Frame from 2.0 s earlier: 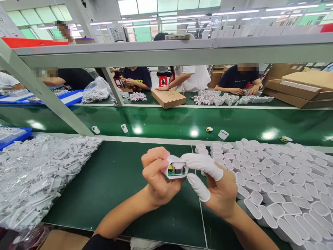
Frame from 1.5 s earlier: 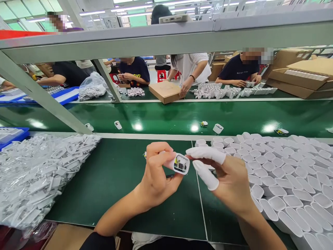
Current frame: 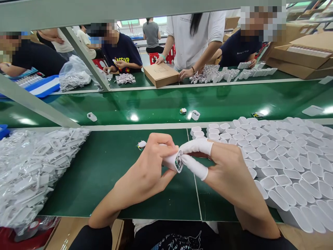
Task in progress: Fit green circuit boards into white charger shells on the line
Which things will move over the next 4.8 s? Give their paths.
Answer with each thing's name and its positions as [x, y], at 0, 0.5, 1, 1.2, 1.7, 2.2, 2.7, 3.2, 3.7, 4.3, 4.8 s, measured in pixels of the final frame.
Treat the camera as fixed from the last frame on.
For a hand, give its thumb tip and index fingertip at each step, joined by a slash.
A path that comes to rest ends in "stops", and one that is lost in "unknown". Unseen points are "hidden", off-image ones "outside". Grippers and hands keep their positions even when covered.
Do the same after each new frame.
white charger shell with circuit board: [175, 160] [166, 149] [166, 163] [162, 163] [158, 161] [169, 161] [176, 157] [175, 115] [138, 127] stops
white charger shell: hidden hidden hidden hidden hidden hidden hidden [210, 165] [152, 168] [132, 158] [142, 187]
green circuit board: [183, 111] [183, 111] [183, 111] [183, 111] [183, 111] [183, 111] [183, 111] [183, 111] [183, 111] [132, 117] [164, 152]
left hand: [171, 158]/[179, 150] [172, 153]/[165, 137] [177, 163]/[164, 150] [176, 162]/[161, 152] [169, 150]/[148, 165] [169, 150]/[169, 166] [173, 148]/[174, 153] [184, 111]/[180, 107] [167, 172]/[168, 161] [137, 160]/[138, 149] [153, 192]/[145, 169]
right hand: [184, 153]/[181, 155] [190, 155]/[175, 145] [193, 152]/[186, 151] [192, 154]/[188, 155] [177, 157]/[175, 157] [183, 153]/[174, 154] [185, 146]/[177, 150] [220, 157]/[208, 159] [162, 157]/[163, 159] [136, 121]/[137, 116] [165, 154]/[165, 150]

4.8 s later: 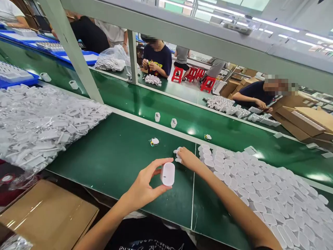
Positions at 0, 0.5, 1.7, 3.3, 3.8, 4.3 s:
white charger shell: [168, 174] [193, 202] [193, 203] [195, 130] [181, 124] [181, 124]
white charger shell: hidden hidden hidden [217, 183] [166, 168] [146, 173]
green circuit board: [177, 155] [192, 225] [180, 214] [195, 130] [186, 125] [186, 125]
green circuit board: [208, 137] [208, 137] [208, 137] [208, 137] [208, 137] [164, 117]
left hand: [169, 184]/[171, 161] [185, 214]/[187, 186] [185, 211]/[192, 187] [202, 129]/[201, 125] [174, 178]/[173, 171] [146, 174]/[150, 162]
right hand: [172, 157]/[173, 154] outside/[216, 217] [184, 227]/[195, 205] [221, 185]/[212, 186] [170, 156]/[169, 154] [158, 120]/[159, 117]

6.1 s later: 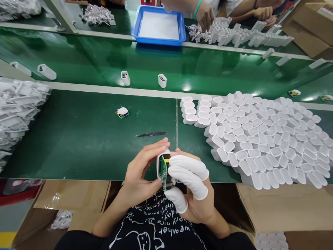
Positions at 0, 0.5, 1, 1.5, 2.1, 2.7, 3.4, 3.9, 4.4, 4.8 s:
white charger shell: [163, 165] [163, 168] [165, 163] [163, 166] [160, 166] [157, 157] [124, 169] [127, 170] [132, 170] [139, 178]
green circuit board: [166, 173] [165, 172] [168, 166] [167, 164] [166, 164] [163, 156] [138, 166] [141, 168] [143, 169] [149, 177]
black tweezers: [151, 134] [151, 134] [151, 134] [151, 134] [151, 134] [151, 134] [155, 137] [150, 168] [161, 166] [160, 172]
left hand: [165, 170]/[167, 148] [170, 171]/[168, 148] [171, 169]/[164, 152] [175, 169]/[159, 153] [174, 169]/[151, 162] [164, 159]/[156, 142] [136, 165]/[132, 156] [130, 160]/[129, 148] [145, 168]/[145, 153] [153, 187]/[156, 171]
right hand: [170, 191]/[165, 169] [168, 189]/[161, 167] [160, 181]/[170, 142] [159, 176]/[167, 145] [160, 174]/[161, 159] [160, 161]/[152, 152] [159, 138]/[160, 137] [176, 175]/[161, 167] [182, 173]/[172, 168] [182, 172]/[169, 171]

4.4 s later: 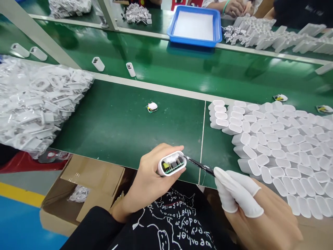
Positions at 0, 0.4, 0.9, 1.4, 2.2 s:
white charger shell: [172, 164] [176, 175] [181, 175] [188, 178] [185, 173]
green circuit board: [173, 165] [176, 176] [181, 176] [187, 178] [186, 174]
black tweezers: [200, 165] [201, 171] [207, 170] [196, 146] [196, 146]
left hand: [184, 164]/[187, 149] [189, 184]/[195, 169] [188, 179]/[195, 164] [191, 186]/[198, 160] [192, 178]/[199, 155]
right hand: [220, 177]/[216, 169] [221, 176]/[213, 172] [234, 175]/[223, 168] [203, 159]/[203, 150] [215, 167]/[211, 161]

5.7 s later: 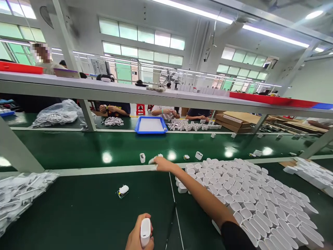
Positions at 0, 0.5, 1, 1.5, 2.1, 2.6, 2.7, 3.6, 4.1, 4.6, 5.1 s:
white charger shell: [145, 231] [137, 234] [129, 238] [133, 225] outside outside outside outside outside outside [162, 247]
green circuit board: hidden [151, 178] [151, 198] stops
green circuit board: [186, 157] [186, 157] [177, 160] [160, 186] outside [169, 234] [169, 237] outside outside [163, 242] [156, 241]

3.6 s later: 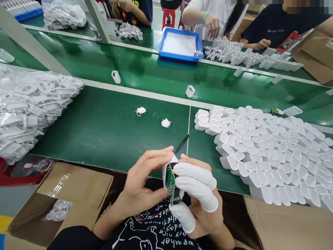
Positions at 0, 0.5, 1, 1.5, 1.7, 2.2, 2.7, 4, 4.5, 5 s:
white charger shell: [170, 172] [172, 171] [173, 164] [169, 160] [167, 159] [163, 159] [166, 163] hidden [93, 58] [93, 58]
white charger shell: hidden hidden hidden hidden hidden hidden hidden [206, 129] [156, 129] [149, 143]
green circuit board: [172, 184] [175, 171] [171, 163] [163, 159] [160, 158] [159, 159] [165, 167] hidden [91, 55] [91, 55]
green circuit board: [277, 112] [277, 112] [277, 112] [277, 112] [277, 112] [277, 112] [277, 112] [277, 112] [221, 88] [212, 94]
left hand: [173, 181]/[174, 158] [173, 176]/[174, 157] [179, 174]/[173, 157] [178, 167]/[168, 155] [175, 165]/[165, 153] [170, 160]/[161, 154] [169, 167]/[170, 168] unknown
right hand: [176, 202]/[173, 184] [173, 192]/[174, 167] [170, 172]/[177, 146] [170, 172]/[176, 154] [168, 170]/[174, 153] [176, 160]/[171, 155] [176, 161]/[169, 166] [208, 125]/[201, 133] [206, 97]/[207, 94] [205, 94]/[206, 92]

